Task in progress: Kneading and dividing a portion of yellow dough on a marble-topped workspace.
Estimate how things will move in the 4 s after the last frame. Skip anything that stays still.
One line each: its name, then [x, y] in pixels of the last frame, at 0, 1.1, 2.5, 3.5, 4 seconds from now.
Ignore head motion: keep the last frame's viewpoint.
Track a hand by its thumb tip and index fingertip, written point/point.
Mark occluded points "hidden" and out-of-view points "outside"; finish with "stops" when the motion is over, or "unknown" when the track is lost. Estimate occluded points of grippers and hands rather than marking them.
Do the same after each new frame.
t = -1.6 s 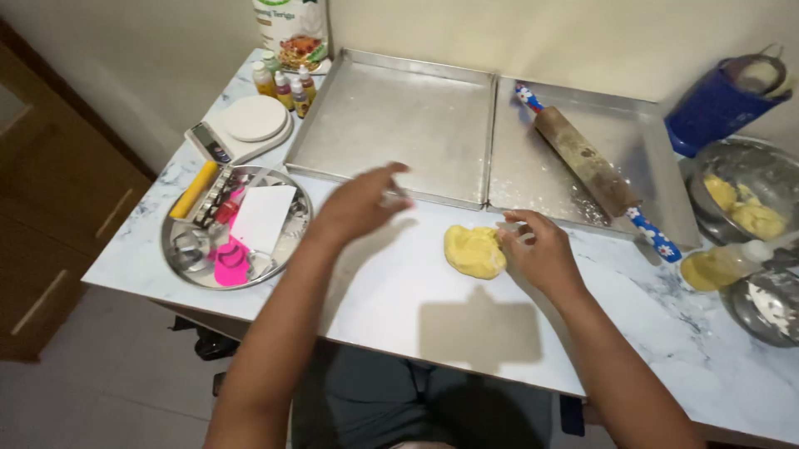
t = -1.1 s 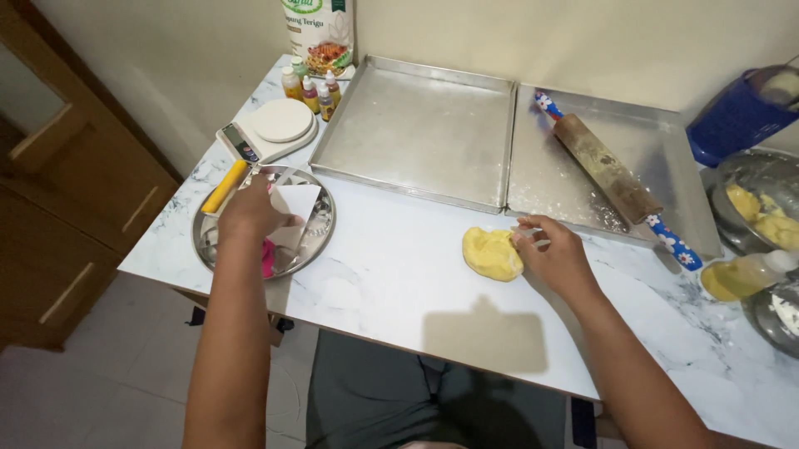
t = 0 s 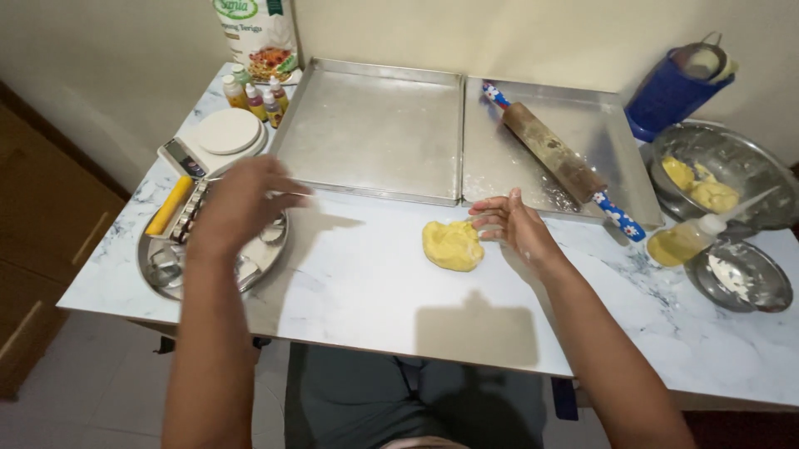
left hand: [301, 208]/[304, 193] [468, 215]/[445, 201] [471, 221]/[468, 204] [456, 219]/[456, 211] [447, 232]/[450, 210]

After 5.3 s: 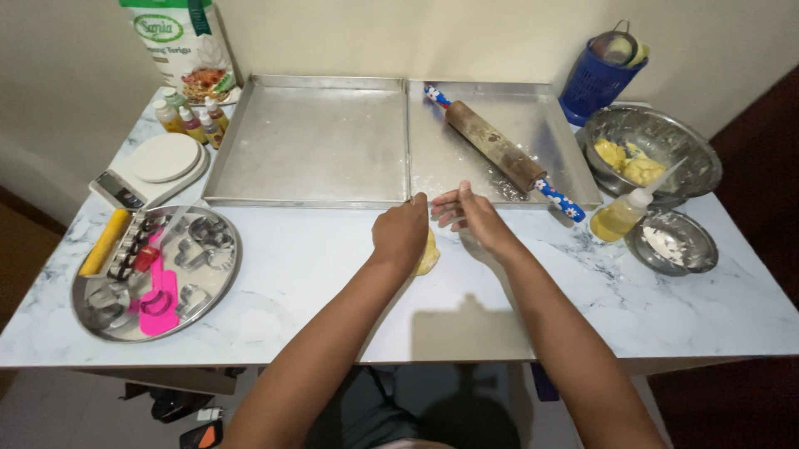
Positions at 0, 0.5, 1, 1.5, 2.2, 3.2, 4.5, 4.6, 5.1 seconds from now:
left hand: [417, 215]/[417, 210] [415, 219]/[412, 211] [416, 216]/[410, 209] [424, 222]/[419, 212] [418, 221]/[414, 213] [420, 219]/[416, 213] [422, 226]/[417, 219] [421, 229]/[416, 220] [420, 236]/[416, 223]
right hand: [465, 182]/[435, 204] [437, 228]/[425, 219] [437, 232]/[427, 225] [437, 228]/[429, 225] [438, 231]/[428, 229] [438, 227]/[429, 227] [441, 240]/[427, 229] stops

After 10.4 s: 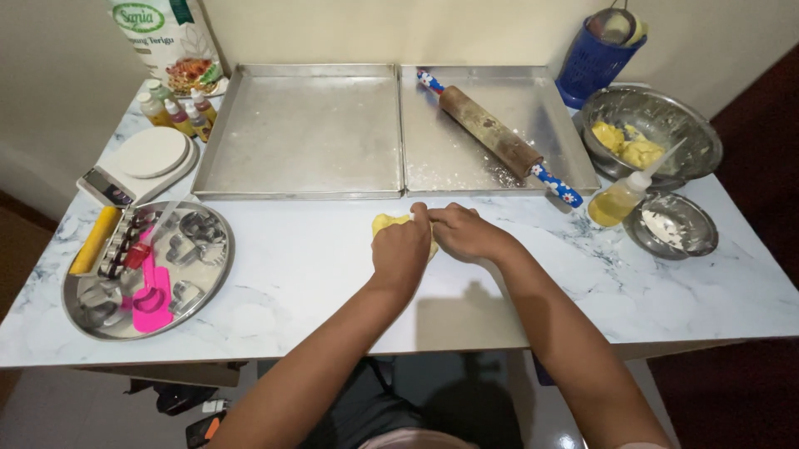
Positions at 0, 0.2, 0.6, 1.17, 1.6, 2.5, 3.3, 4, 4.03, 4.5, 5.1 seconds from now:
white plastic dough scraper: hidden hidden hidden [406, 227] [408, 234] [349, 195] [178, 242] [187, 244] [189, 246] stops
larger yellow dough piece: [385, 224] [385, 224] [385, 224] [385, 224] [385, 224] [385, 224] [349, 234] [347, 223] [350, 219] [359, 222] [352, 218]
smaller yellow dough piece: hidden hidden [421, 239] [417, 241] [423, 250] [448, 227] [424, 225] stops
left hand: [416, 228]/[413, 212] [412, 227]/[410, 209] [399, 233]/[394, 211] [392, 233]/[388, 208] [395, 233]/[389, 209] [328, 167]/[322, 149] [152, 216]/[146, 216] [147, 208]/[137, 217] [149, 209]/[138, 217] [275, 158]/[253, 139] [315, 158]/[305, 146]
right hand: [432, 226]/[421, 219] [436, 229]/[423, 219] [424, 281]/[416, 212] [429, 278]/[421, 215] [438, 282]/[412, 220] [446, 257]/[436, 218] [369, 259]/[369, 212] [379, 246]/[379, 201] [382, 241]/[382, 198] [388, 249]/[387, 212] [386, 240]/[375, 214]

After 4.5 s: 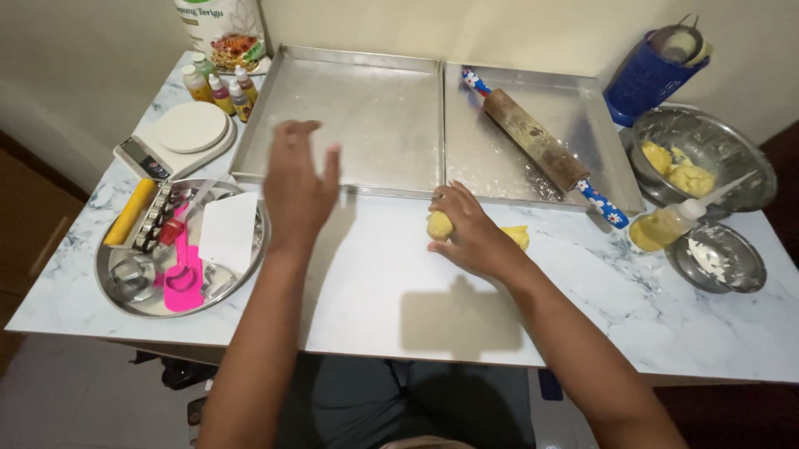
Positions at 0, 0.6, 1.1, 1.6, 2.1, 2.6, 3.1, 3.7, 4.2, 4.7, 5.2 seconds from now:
larger yellow dough piece: [441, 226] [435, 223] [445, 213] [440, 207] [464, 204] [462, 214] [451, 202] [449, 226] [454, 231] [456, 212] [457, 217]
left hand: [331, 144]/[311, 123] [370, 149]/[360, 135] [362, 151]/[353, 138] [362, 154]/[353, 141] [364, 156]/[356, 144] [369, 159]/[360, 147] [375, 164]/[368, 150] [379, 167]/[374, 155] stops
right hand: [429, 249]/[432, 211] [428, 239]/[420, 211] [437, 219]/[434, 209] [431, 215]/[431, 199] [462, 218]/[463, 193] [463, 230]/[456, 204] [471, 189]/[445, 185] [427, 226]/[431, 213] [441, 251]/[442, 218] [475, 184]/[442, 200] [458, 210]/[455, 195]

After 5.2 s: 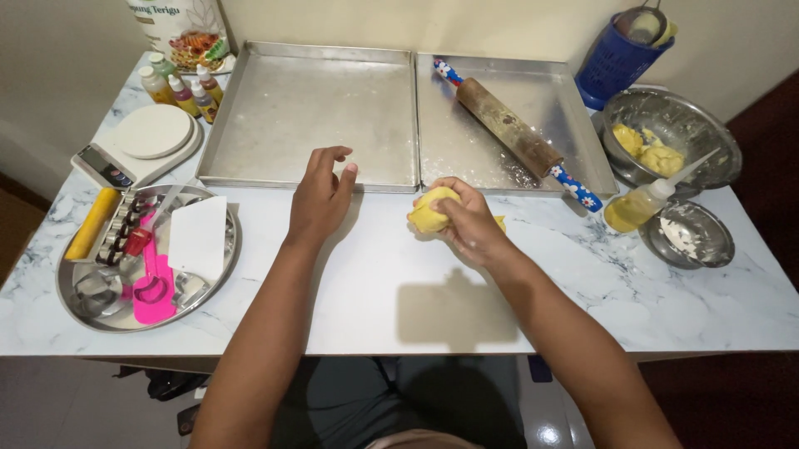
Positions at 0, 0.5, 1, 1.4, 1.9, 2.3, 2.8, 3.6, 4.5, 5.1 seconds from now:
larger yellow dough piece: [432, 211] [405, 231] [433, 192] [409, 209] [421, 222] stops
smaller yellow dough piece: [498, 224] [498, 224] [498, 224] [498, 224] [498, 224] [498, 224] [498, 224] [493, 191] [455, 226] [448, 224]
right hand: [434, 203]/[431, 188] [403, 253]/[391, 223] [427, 200]/[437, 161] [399, 230]/[401, 193] [418, 237]/[420, 201] [414, 234]/[405, 206] [414, 240]/[410, 202] [483, 194]/[488, 171] [455, 239]/[458, 222] [448, 231]/[450, 219]

